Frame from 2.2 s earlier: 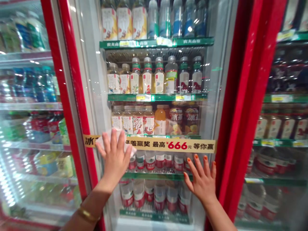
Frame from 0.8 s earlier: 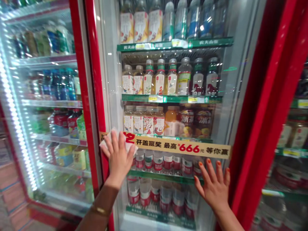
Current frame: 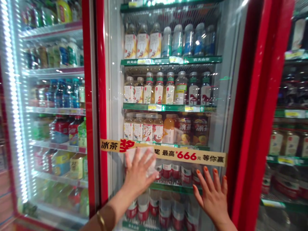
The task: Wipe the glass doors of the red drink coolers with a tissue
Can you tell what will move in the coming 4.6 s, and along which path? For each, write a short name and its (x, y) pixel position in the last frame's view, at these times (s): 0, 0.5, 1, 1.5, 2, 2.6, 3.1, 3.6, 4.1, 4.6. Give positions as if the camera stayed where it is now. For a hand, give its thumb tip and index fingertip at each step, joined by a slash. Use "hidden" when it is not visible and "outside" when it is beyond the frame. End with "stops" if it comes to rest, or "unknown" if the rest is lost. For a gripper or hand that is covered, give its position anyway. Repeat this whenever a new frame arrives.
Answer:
white tissue: (141, 161) (141, 143) (146, 143) (185, 147) (187, 142) (215, 148) (202, 177) (192, 182) (193, 171) (182, 173)
left hand: (156, 166)/(156, 151) (158, 149)/(158, 133) (163, 154)/(164, 137) (161, 159)/(164, 140) (144, 145)/(140, 132) (145, 145)/(140, 131) (132, 184)/(130, 174) stops
right hand: (195, 183)/(198, 171) (192, 182)/(198, 171) (191, 183)/(197, 171) (179, 156)/(184, 139) (178, 149)/(176, 133) (197, 153)/(209, 140) (186, 180)/(197, 169) (177, 185)/(182, 171) (174, 172)/(185, 159) (168, 176)/(174, 162)

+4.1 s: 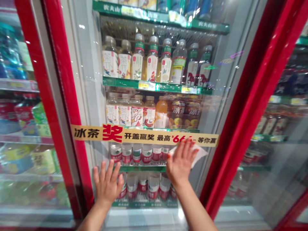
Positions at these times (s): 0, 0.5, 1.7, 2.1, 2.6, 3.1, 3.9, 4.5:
white tissue: (188, 154) (177, 156) (182, 158) (158, 156) (168, 164) (185, 185) (166, 202) (171, 198)
left hand: (122, 173)/(119, 164) (122, 173)/(119, 164) (123, 174)/(119, 165) (123, 173)/(119, 165) (123, 173)/(119, 165) (121, 172)/(119, 165) (128, 205)/(130, 195) (118, 206)/(121, 196)
right hand: (167, 156)/(180, 143) (161, 160)/(169, 146) (167, 156)/(167, 144) (138, 159)/(134, 146) (153, 170)/(146, 160) (171, 186)/(166, 176) (158, 209)/(146, 205) (162, 198)/(153, 190)

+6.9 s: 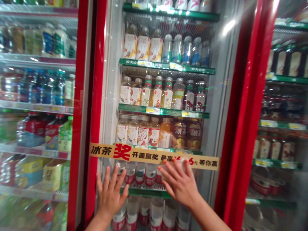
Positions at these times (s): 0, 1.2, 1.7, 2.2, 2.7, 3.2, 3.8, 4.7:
white tissue: (179, 169) (165, 144) (159, 145) (182, 174) (180, 188) (172, 188) (175, 188) (174, 171)
left hand: (130, 183)/(125, 171) (127, 183)/(125, 171) (125, 183)/(123, 173) (125, 184)/(123, 172) (125, 184)/(124, 173) (125, 184)/(124, 173) (124, 183)/(123, 173) (122, 185)/(122, 174)
right hand: (164, 176)/(158, 164) (149, 154)/(147, 140) (147, 153)/(143, 138) (168, 181)/(168, 167) (167, 190)/(169, 177) (159, 191)/(157, 177) (164, 194)/(157, 181) (162, 178)/(155, 166)

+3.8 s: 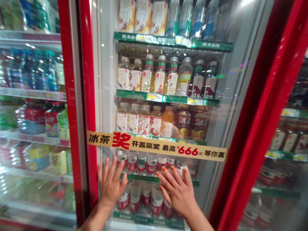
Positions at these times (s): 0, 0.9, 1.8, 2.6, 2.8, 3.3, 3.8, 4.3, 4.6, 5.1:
white tissue: (176, 178) (176, 161) (177, 123) (204, 66) (164, 111) (151, 93) (130, 58) (139, 66) (217, 27) (219, 88)
left hand: (124, 171)/(123, 163) (122, 173)/(122, 163) (132, 118)/(130, 99) stops
right hand: (165, 183)/(158, 171) (163, 168)/(156, 156) (166, 138)/(155, 125) (179, 81)/(189, 56) (158, 129)/(145, 115) (144, 106)/(133, 92) (122, 70)/(111, 51) (128, 77)/(118, 60) (195, 28)/(206, 5) (197, 93)/(208, 72)

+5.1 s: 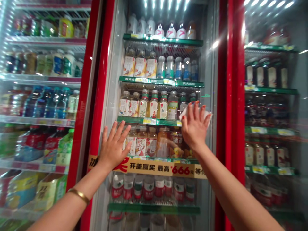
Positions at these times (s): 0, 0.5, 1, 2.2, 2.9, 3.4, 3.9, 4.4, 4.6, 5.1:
white tissue: (195, 116) (188, 154) (164, 164) (159, 205) (186, 220) (141, 225) (142, 164) (116, 167) (133, 202) (130, 225)
left hand: (130, 142)/(130, 127) (130, 142)/(130, 127) (130, 142)/(130, 127) (129, 143)/(130, 128) (129, 143)/(128, 128) (127, 145)/(129, 130) (130, 166)/(131, 148) (125, 163)/(117, 149) (143, 203)/(144, 185) (144, 223)/(143, 204)
right hand: (181, 120)/(186, 106) (179, 159)/(178, 144) (154, 176)/(149, 158) (148, 211)/(145, 195) (176, 218)/(180, 204) outside/(122, 220) (134, 170)/(132, 154) (190, 183)/(190, 169) (183, 190)/(184, 176) (187, 201)/(188, 186)

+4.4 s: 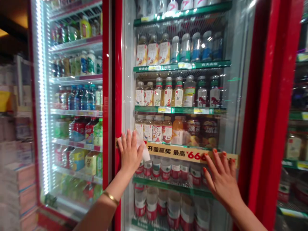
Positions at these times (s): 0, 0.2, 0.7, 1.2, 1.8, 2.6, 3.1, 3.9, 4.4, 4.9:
white tissue: (136, 148) (152, 177) (150, 193) (140, 191) (137, 166) (144, 201) (159, 204) (162, 173) (184, 171) (179, 160)
left hand: (144, 146)/(137, 133) (160, 180)/(161, 165) (161, 194)/(160, 180) (148, 187)/(147, 176) (145, 169)/(133, 159) (152, 198)/(155, 187) (166, 204)/(175, 197) (167, 178)/(165, 164) (190, 179)/(191, 162) (187, 168)/(187, 152)
right hand: (207, 170)/(207, 156) (199, 175)/(201, 162) (203, 185)/(205, 171) (204, 203)/(207, 191) (199, 203)/(207, 191) (198, 202)/(206, 191) (199, 202)/(207, 191) (199, 203)/(206, 192) (200, 203)/(209, 192) (202, 203)/(209, 192)

